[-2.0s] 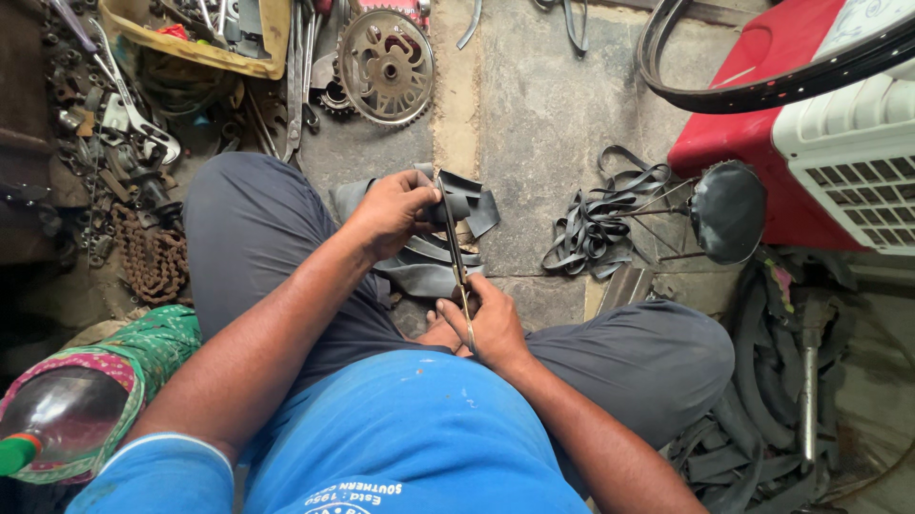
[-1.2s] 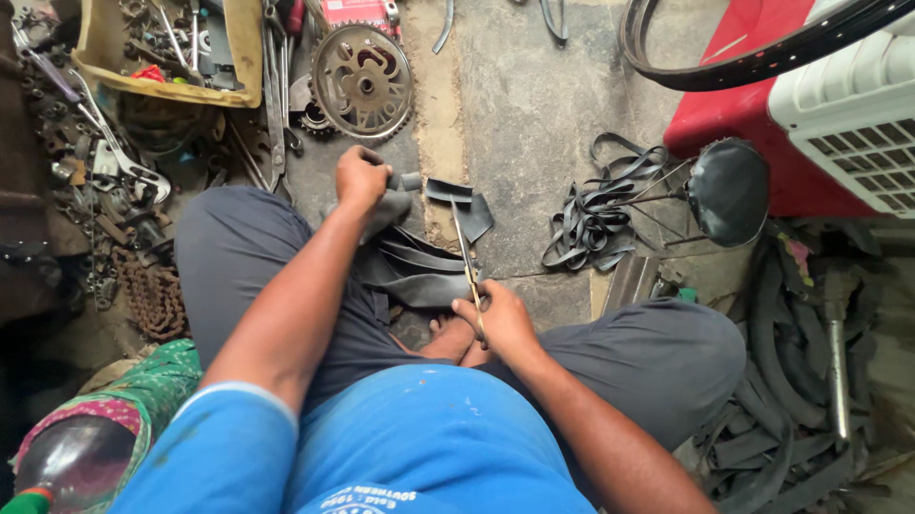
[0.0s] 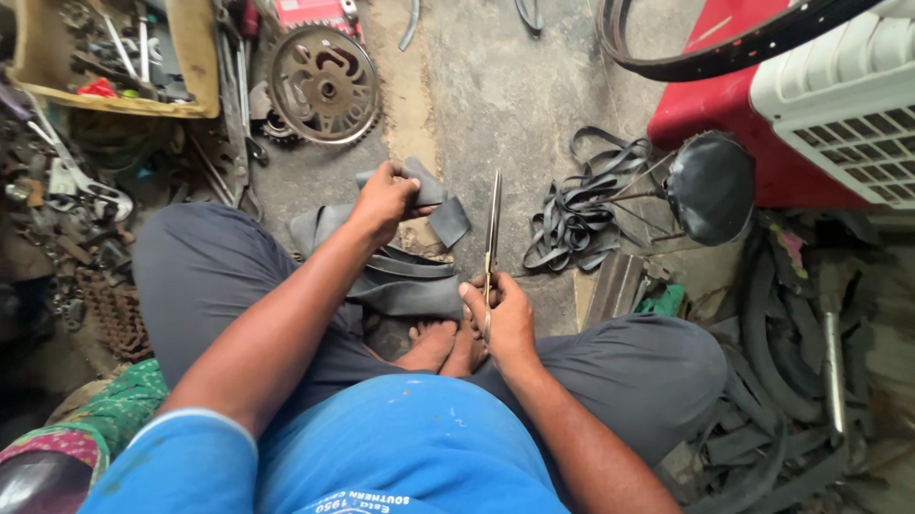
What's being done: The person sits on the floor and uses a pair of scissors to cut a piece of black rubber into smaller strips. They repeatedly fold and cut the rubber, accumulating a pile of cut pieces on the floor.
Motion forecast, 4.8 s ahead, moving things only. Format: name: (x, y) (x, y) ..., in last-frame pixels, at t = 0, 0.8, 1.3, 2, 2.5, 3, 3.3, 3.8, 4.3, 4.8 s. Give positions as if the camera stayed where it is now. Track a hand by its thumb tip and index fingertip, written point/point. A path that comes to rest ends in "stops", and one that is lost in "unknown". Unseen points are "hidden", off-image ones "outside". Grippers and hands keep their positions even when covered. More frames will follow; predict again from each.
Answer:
large brass-handled scissors: (489, 257) (431, 281) (469, 249) (478, 237) (465, 245) (457, 265) (462, 257) (458, 264) (410, 298) (418, 299)
wide black rubber piece: (420, 186) (391, 196) (425, 278) (423, 302) (400, 279) (387, 246) (411, 298) (387, 267) (347, 201) (361, 215)
left hand: (423, 178)/(418, 167) (398, 216)/(402, 183) (420, 275)/(428, 257) (405, 309)/(419, 283) (399, 280)/(400, 260) (391, 257)/(387, 227) (411, 313)/(417, 286) (396, 284)/(394, 272) (356, 209)/(349, 185) (374, 224)/(374, 201)
right hand: (462, 288)/(472, 287) (411, 331)/(425, 305) (442, 297)/(451, 273) (443, 288)/(453, 257) (435, 283)/(441, 263) (429, 307)/(434, 278) (438, 306)/(445, 274) (432, 300)/(454, 269) (397, 350)/(406, 317) (397, 345)/(416, 314)

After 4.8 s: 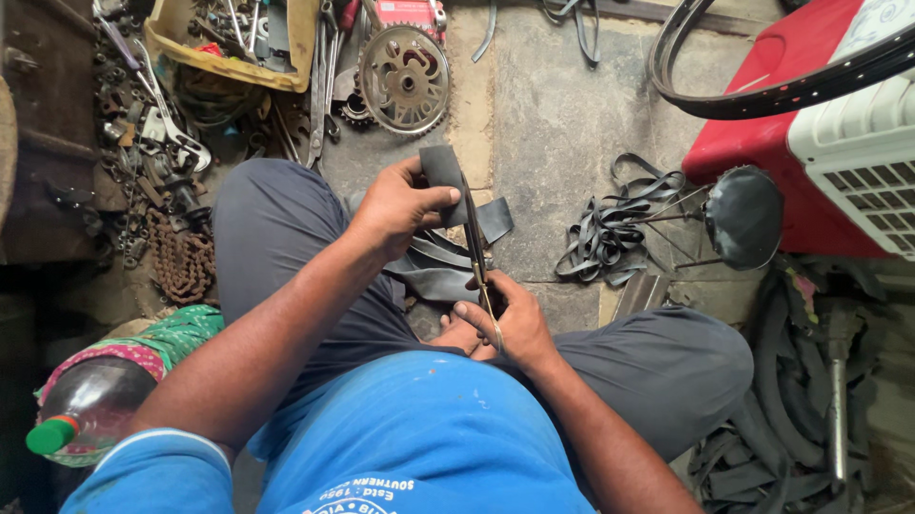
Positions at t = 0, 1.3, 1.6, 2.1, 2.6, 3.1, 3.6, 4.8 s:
left hand: (454, 194)/(456, 174) (440, 199)/(450, 170) (443, 199)/(453, 163) (439, 190)/(444, 168) (447, 176)/(455, 167) stops
right hand: (457, 309)/(473, 287) (460, 304)/(482, 277) (457, 304)/(477, 282) (453, 306)/(474, 277) (455, 307)/(471, 285) (459, 308)/(471, 291) (458, 310)/(474, 297) (460, 292)/(472, 263)

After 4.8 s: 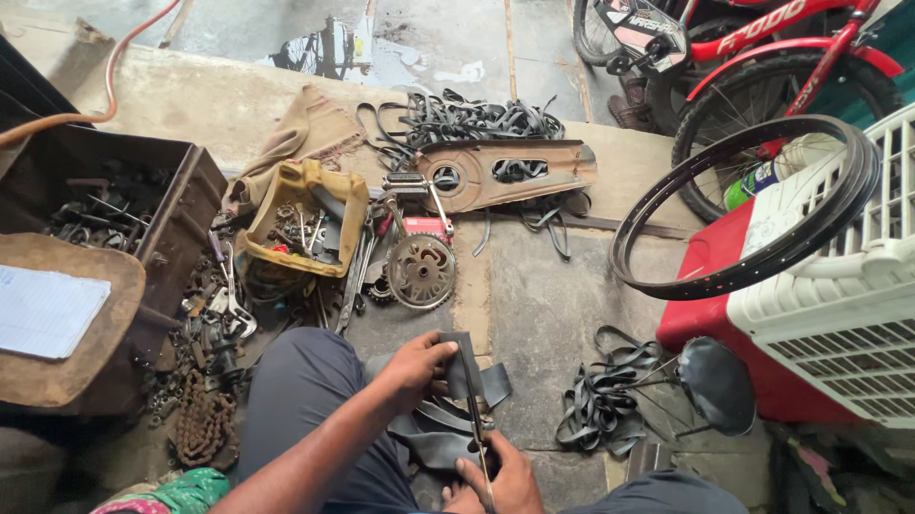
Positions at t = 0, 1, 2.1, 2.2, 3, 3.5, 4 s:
large brass-handled scissors: (478, 435) (478, 426) (474, 427) (474, 427) (482, 404) (514, 376) (506, 363)
wide black rubber piece: (459, 364) (462, 367) (461, 382) (462, 385) (468, 371) (433, 383) (470, 386)
narrow black rubber strip: hidden hidden (475, 381) (476, 381) (482, 360) stops
left hand: (454, 346)/(460, 344) (456, 350)/(456, 350) (456, 357)/(455, 355) (458, 359)/(457, 357) (466, 344)/(466, 344) (435, 396)/(444, 381) (470, 394)/(468, 392)
right hand: (462, 464)/(474, 433) (462, 472)/(477, 458) (462, 468)/(475, 455) (461, 469)/(475, 452) (466, 434)/(481, 425) (492, 398)/(500, 392) (484, 393)/(494, 371)

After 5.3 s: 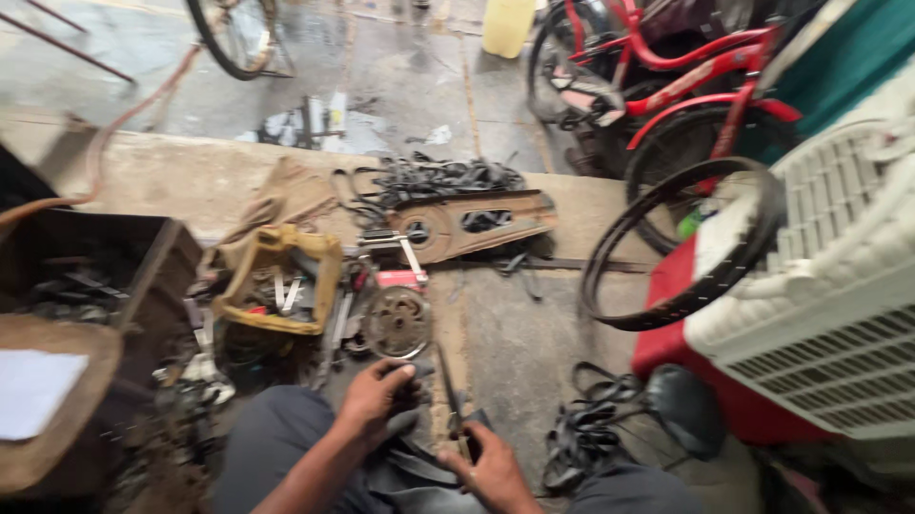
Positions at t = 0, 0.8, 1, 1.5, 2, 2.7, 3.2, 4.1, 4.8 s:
large brass-handled scissors: (457, 425) (432, 409) (429, 413) (421, 422) (421, 426) (421, 438) (416, 439) (422, 438) (427, 447)
wide black rubber piece: (412, 374) (364, 385) (368, 369) (390, 351) (402, 366) (400, 376) (399, 384) (409, 393) (415, 399)
left hand: (409, 371)/(411, 368) (362, 383)/(366, 378) (364, 366)/(371, 363) (381, 349)/(385, 345) (397, 364)/(396, 365) (393, 369)/(390, 370) (393, 375)/(390, 377) (403, 384)/(401, 384) (409, 392)/(404, 392)
right hand: (440, 454)/(451, 436) (410, 433)/(423, 418) (412, 434)/(432, 413) (401, 464)/(420, 435) (400, 469)/(425, 437) (398, 476)/(423, 453) (396, 480)/(420, 458) (400, 475)/(424, 456) (409, 479)/(432, 464)

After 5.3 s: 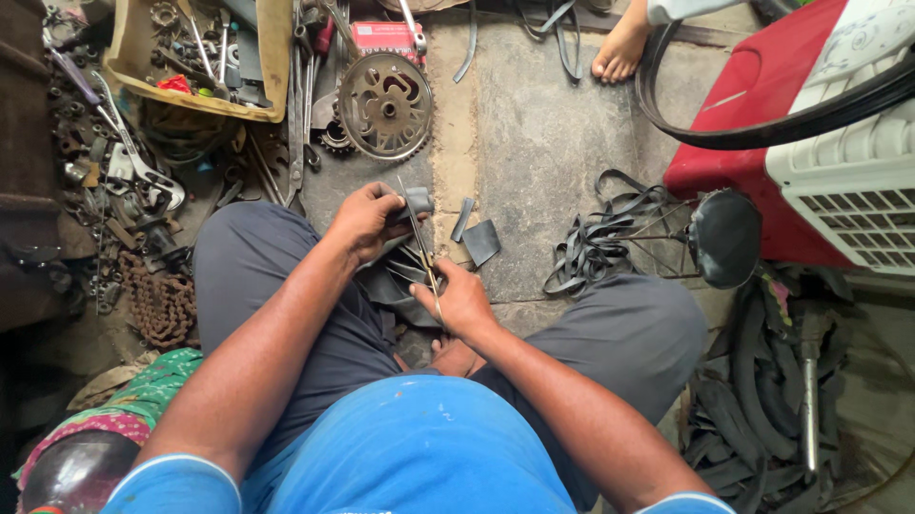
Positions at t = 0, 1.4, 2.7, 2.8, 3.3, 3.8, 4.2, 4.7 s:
large brass-handled scissors: (426, 260) (427, 267) (429, 271) (429, 272) (430, 278) (429, 292) (494, 273) (510, 264)
left hand: (406, 197)/(401, 196) (398, 211)/(394, 204) (398, 195)/(398, 201) (397, 194)/(401, 201) (400, 190)/(404, 196) (389, 163)/(388, 173) (414, 177)/(403, 164) (465, 206)/(459, 197)
right hand: (413, 289)/(433, 276) (411, 300)/(431, 281) (414, 303)/(435, 289) (414, 304)/(436, 290) (417, 306)/(436, 293) (423, 323)/(437, 311) (477, 294)/(492, 293) (490, 283)/(504, 285)

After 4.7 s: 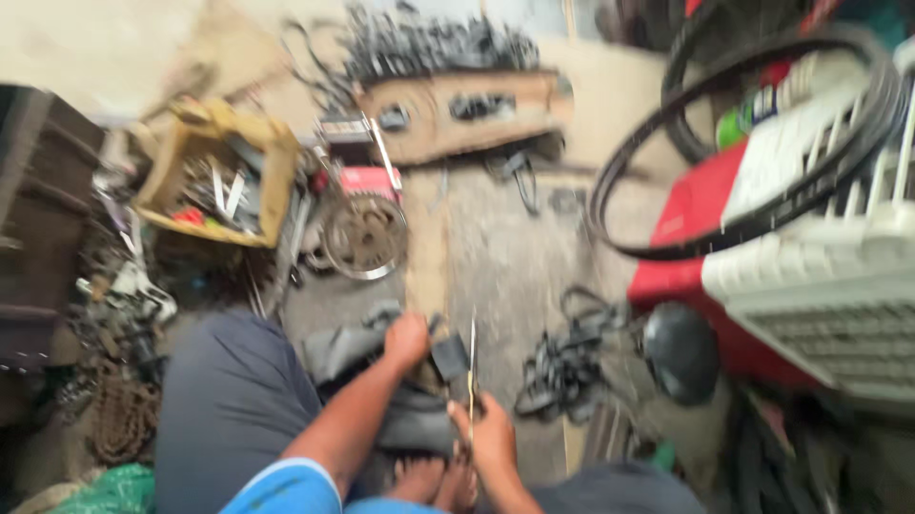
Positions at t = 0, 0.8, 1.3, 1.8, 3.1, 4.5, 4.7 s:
large brass-handled scissors: (470, 383) (461, 336) (443, 353) (442, 365) (395, 402) (390, 410) (378, 415)
narrow black rubber strip: (424, 347) (417, 371) (408, 381) (385, 334) (382, 330) (368, 336) (344, 319)
left hand: (430, 324)/(425, 315) (402, 398)/(404, 379) (400, 384)/(395, 384) (369, 343)/(375, 334) (367, 331)/(362, 331) (368, 332)/(364, 330) (337, 300)/(335, 298)
right hand: (450, 402)/(466, 404) (427, 371)/(436, 351) (414, 393)/(424, 366) (415, 400)/(425, 377) (371, 450)/(395, 419) (370, 449)/(390, 440) (370, 457)/(386, 446)

